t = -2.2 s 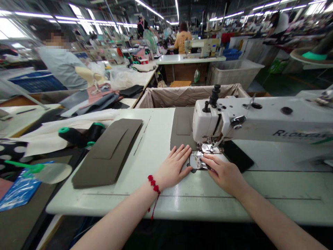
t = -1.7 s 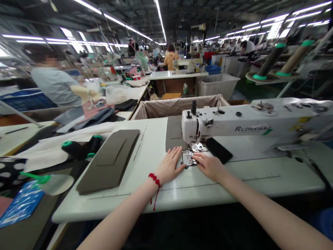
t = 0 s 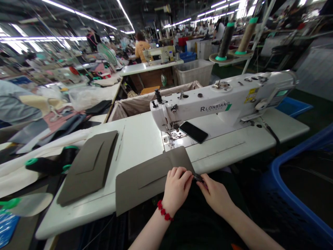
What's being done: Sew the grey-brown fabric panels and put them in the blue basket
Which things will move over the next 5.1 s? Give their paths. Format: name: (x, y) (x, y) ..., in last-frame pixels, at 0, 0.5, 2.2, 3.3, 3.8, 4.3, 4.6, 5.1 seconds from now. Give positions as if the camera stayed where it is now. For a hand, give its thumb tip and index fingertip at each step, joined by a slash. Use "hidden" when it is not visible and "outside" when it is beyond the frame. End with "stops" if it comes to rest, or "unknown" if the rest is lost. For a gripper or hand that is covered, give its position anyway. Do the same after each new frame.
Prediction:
grey-brown fabric panel: (154, 178) (155, 178) (85, 164) hidden (87, 165) stops
grey-brown fabric panel: hidden hidden hidden outside (192, 187) (154, 188) (164, 176) (165, 172)
small dark thread snips: (198, 178) (197, 177) (236, 175) hidden (217, 172) hidden hidden hidden
left hand: (191, 177)/(193, 177) (192, 177)/(192, 175) (81, 153)/(70, 158) unknown
right hand: (200, 183)/(200, 184) (199, 182)/(200, 183) (236, 182)/(234, 169) outside (211, 173)/(217, 179) (178, 149)/(170, 144) stops

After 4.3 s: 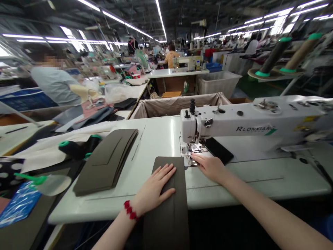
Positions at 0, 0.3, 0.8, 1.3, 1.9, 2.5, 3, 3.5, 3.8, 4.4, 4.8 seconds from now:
grey-brown fabric panel: (168, 205) (180, 194) (182, 189) (182, 188) (180, 175) (179, 162) (176, 149) (174, 142) (174, 137) stops
left hand: (174, 188)/(178, 169) (187, 178)/(189, 158) (189, 178)/(189, 157) (188, 177)/(190, 161) (187, 176)/(191, 167) (186, 172)/(190, 162) (185, 170)/(189, 160) (184, 167)/(189, 159) (182, 164)/(187, 156) unknown

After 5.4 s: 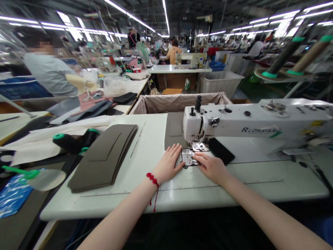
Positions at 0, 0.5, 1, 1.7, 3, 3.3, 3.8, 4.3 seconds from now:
grey-brown fabric panel: (175, 132) (158, 165) (172, 188) stops
small dark thread snips: hidden hidden (234, 216) (222, 209) stops
left hand: (184, 163)/(183, 147) (166, 166)/(163, 155) (179, 195)/(181, 180) (215, 207)/(216, 208) (215, 205)/(217, 201) (217, 202)/(218, 204) stops
right hand: (200, 165)/(193, 156) (206, 172)/(200, 165) (232, 221)/(228, 219) (223, 215)/(224, 217) stops

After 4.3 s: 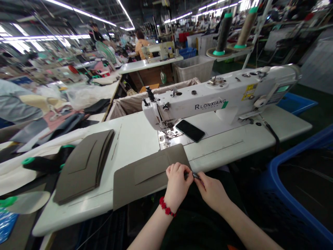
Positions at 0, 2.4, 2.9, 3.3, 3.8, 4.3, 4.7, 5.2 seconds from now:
grey-brown fabric panel: (151, 175) hidden hidden (81, 166) stops
grey-brown fabric panel: hidden (330, 207) (327, 202) (228, 165) (144, 181) (156, 172) (157, 171) (157, 169)
small dark thread snips: (196, 176) (326, 188) (319, 188) (286, 176) hidden hidden hidden hidden
right hand: (197, 180)/(198, 182) (317, 190)/(319, 193) (315, 191)/(327, 198) (260, 176)/(265, 178) (170, 149)/(162, 142) (175, 150)/(166, 143) stops

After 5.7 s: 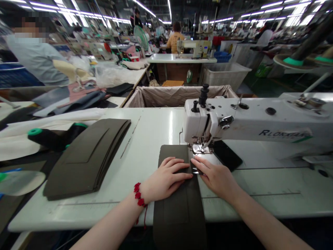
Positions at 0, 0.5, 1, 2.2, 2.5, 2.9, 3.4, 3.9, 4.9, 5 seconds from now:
grey-brown fabric panel: (178, 194) (177, 180) (176, 163) (173, 132) hidden hidden hidden (172, 131) (160, 156) (154, 168)
left hand: (184, 180)/(194, 177) (186, 187)/(192, 171) (184, 181)/(191, 167) (182, 169)/(185, 154) unknown

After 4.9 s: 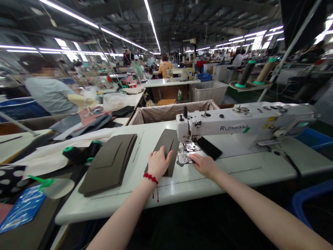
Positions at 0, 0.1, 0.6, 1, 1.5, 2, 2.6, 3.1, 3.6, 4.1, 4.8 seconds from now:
grey-brown fabric panel: (163, 153) (160, 161) (168, 184) (171, 183) stops
small dark thread snips: hidden hidden (223, 186) (221, 193) (212, 193) stops
left hand: (172, 154)/(166, 145) (169, 158)/(163, 149) (176, 190)/(178, 174) (199, 191)/(200, 175) (205, 190)/(205, 192) (205, 189)/(205, 191) (199, 187)/(201, 184) (199, 187)/(201, 183) (200, 187)/(202, 184) (207, 187)/(208, 189) (207, 186)/(207, 189)
right hand: (194, 163)/(188, 157) (194, 163)/(189, 157) (217, 185)/(217, 191) (219, 199)/(220, 201) (213, 198)/(216, 202) (213, 197)/(216, 202) (214, 196)/(216, 201) (213, 196)/(215, 201) (214, 196)/(215, 201) (216, 196)/(217, 202) (214, 195)/(215, 200)

